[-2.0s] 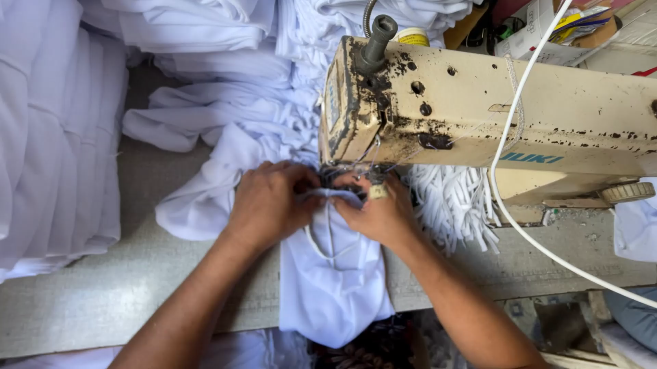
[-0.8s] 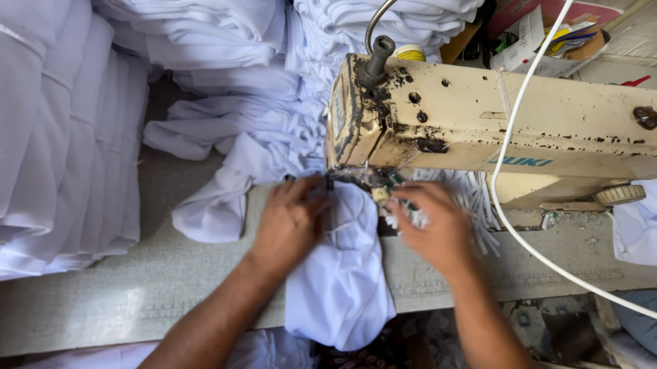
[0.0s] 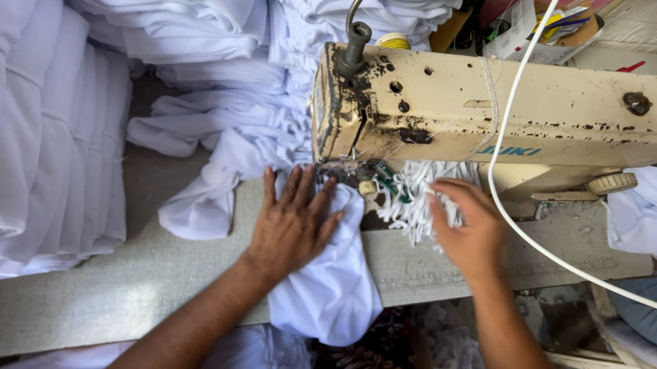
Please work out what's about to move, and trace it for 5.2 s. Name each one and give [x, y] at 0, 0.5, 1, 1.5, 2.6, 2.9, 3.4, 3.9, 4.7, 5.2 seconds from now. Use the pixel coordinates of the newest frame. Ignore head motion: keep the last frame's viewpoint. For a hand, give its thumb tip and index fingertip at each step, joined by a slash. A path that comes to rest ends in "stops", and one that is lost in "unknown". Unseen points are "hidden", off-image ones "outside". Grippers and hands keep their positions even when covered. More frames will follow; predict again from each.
white fabric sleeve: [328, 277] [301, 272] [302, 275] [318, 271] [262, 253] [267, 233] [261, 214] [242, 246] [259, 250] [263, 250]
left hand: [346, 212]/[337, 176] [316, 209]/[320, 198] [319, 213]/[328, 203] [325, 256]/[322, 246] [318, 336]/[346, 307] [317, 249]/[301, 246] [304, 223]/[319, 212] [275, 224]/[275, 209] [323, 330]/[344, 295] [327, 326]/[342, 307]
right hand: [426, 196]/[427, 189] [382, 174]/[388, 182] [341, 192]/[351, 190] [327, 253]/[326, 222] [347, 300]/[336, 267] [334, 305]/[326, 302] [328, 259]/[321, 259] [316, 239]/[305, 207] [344, 288]/[339, 251] [343, 295]/[328, 277]

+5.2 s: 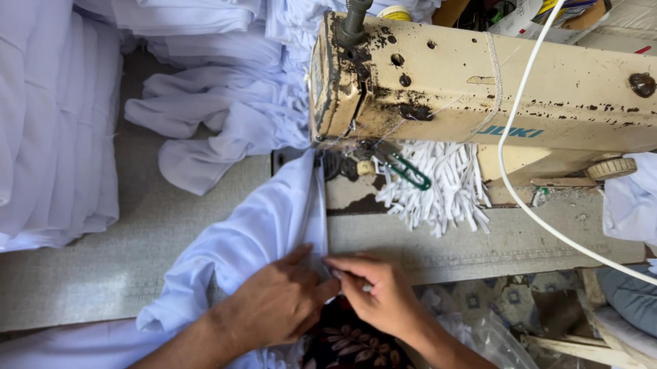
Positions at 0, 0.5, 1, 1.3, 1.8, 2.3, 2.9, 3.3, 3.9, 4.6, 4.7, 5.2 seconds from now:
white fabric sleeve: [257, 231] [251, 202] [253, 218] [260, 181] [259, 219] [257, 204] [251, 169] [260, 210] [259, 170] [256, 188] [258, 187] [248, 136]
left hand: [321, 307]/[336, 288] [301, 233]/[323, 217] [267, 187]/[284, 181] [305, 246]/[302, 229] [327, 294]/[330, 277] [326, 243]/[304, 240] [284, 191]/[300, 176] [322, 322]/[309, 307] [305, 206]/[323, 189] [305, 227]/[321, 216] [309, 227]/[323, 223] [289, 159]/[294, 149]
right hand: [337, 277]/[322, 258] [324, 276]/[317, 270] [316, 193]/[309, 191] [301, 249]/[306, 228] [346, 261]/[338, 276] [327, 284]/[319, 277] [321, 212]/[315, 210] [320, 290]/[321, 277] [323, 246]/[315, 244] [321, 285]/[307, 277] [323, 275]/[310, 270] [292, 217]/[279, 184]

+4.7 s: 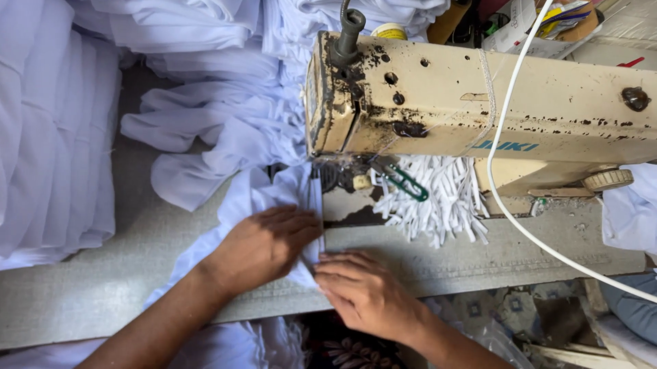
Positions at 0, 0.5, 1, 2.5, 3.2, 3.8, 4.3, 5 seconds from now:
white fabric sleeve: [257, 200] [247, 149] [233, 178] stops
white fabric sleeve: hidden hidden outside outside outside [287, 349] outside [345, 345]
left hand: [308, 239]/[322, 234] [288, 170]/[293, 161] outside outside outside outside/[317, 315] [295, 337]/[289, 306] [317, 324]/[300, 312]
right hand: [322, 287]/[308, 282] [291, 228]/[278, 196] outside/[271, 346] outside outside outside outside [355, 314]/[356, 321]

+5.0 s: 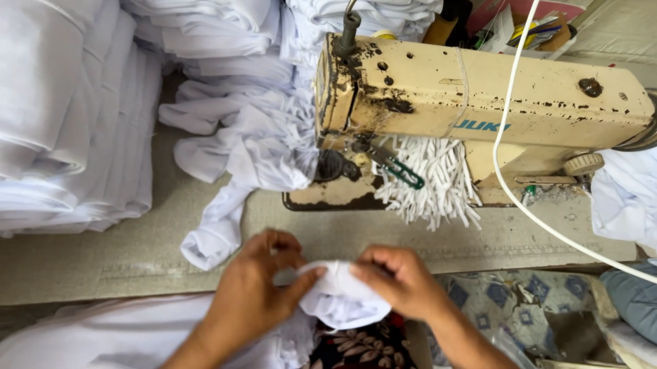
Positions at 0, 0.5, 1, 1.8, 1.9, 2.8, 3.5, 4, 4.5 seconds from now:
white fabric sleeve: [344, 295] [327, 239] [329, 231] [321, 224] [321, 224] [321, 224] [321, 224] [325, 223] [321, 218]
white elastic strip: hidden hidden hidden [297, 261] [288, 253] [315, 266] [342, 216] [332, 220] [330, 213]
left hand: [320, 274]/[305, 267] [306, 162]/[303, 155] [302, 153]/[309, 143] [207, 288]/[216, 273] [181, 269]/[180, 264] [309, 263]/[319, 234] [321, 188]/[326, 182] [320, 180]/[317, 177] [314, 181]/[323, 178]
right hand: [354, 273]/[355, 280] [337, 160]/[345, 163] [397, 159]/[400, 154] [380, 251]/[374, 243] [385, 248]/[385, 241] [315, 272]/[317, 259] [333, 190]/[330, 188] [332, 186]/[332, 184] [341, 183]/[329, 185]

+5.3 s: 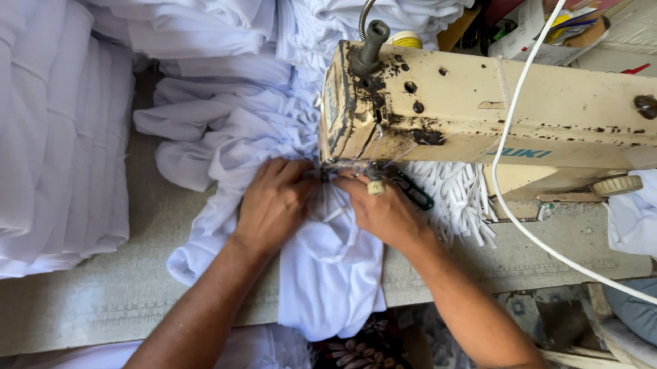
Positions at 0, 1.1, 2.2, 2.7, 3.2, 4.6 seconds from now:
white fabric sleeve: [331, 266] [305, 262] [325, 276] [288, 248] [266, 252] [252, 245]
left hand: [305, 188]/[315, 186] [325, 206]/[328, 186] [320, 249]/[322, 237] [221, 256]/[259, 221] [338, 317]/[326, 313] [321, 245]/[334, 225]
right hand: [349, 191]/[335, 186] [392, 184]/[394, 167] [335, 260]/[327, 221] [298, 315]/[307, 307] [353, 296]/[355, 313] [336, 287]/[326, 286]

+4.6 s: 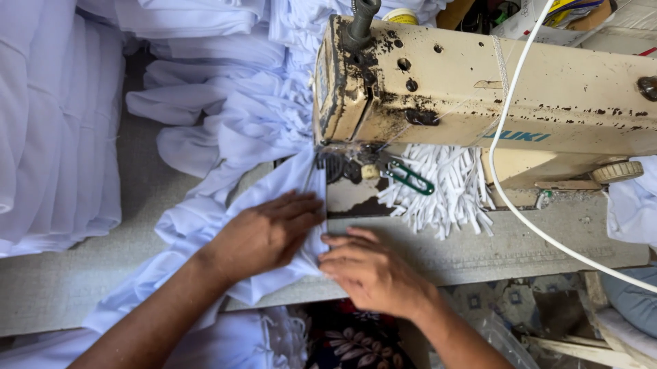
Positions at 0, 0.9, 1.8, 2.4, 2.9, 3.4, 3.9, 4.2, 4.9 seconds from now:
white fabric sleeve: [241, 231] [242, 212] [242, 250] [235, 232] [236, 235] [251, 234] [252, 244] [247, 222] [248, 233]
left hand: [314, 233]/[328, 213] [322, 281]/[319, 283] [312, 324]/[342, 288] [311, 225]/[330, 206] [267, 208]/[273, 188] [315, 198]/[307, 185] [322, 314]/[349, 278] [325, 239]/[306, 229] [286, 196]/[288, 185]
right hand: [329, 275]/[319, 274] [313, 270]/[315, 241] [342, 284]/[326, 269] [332, 258]/[322, 256] [315, 213]/[303, 195] [302, 290]/[318, 293] [342, 278]/[339, 243] [329, 289]/[325, 283] [321, 204]/[315, 201]

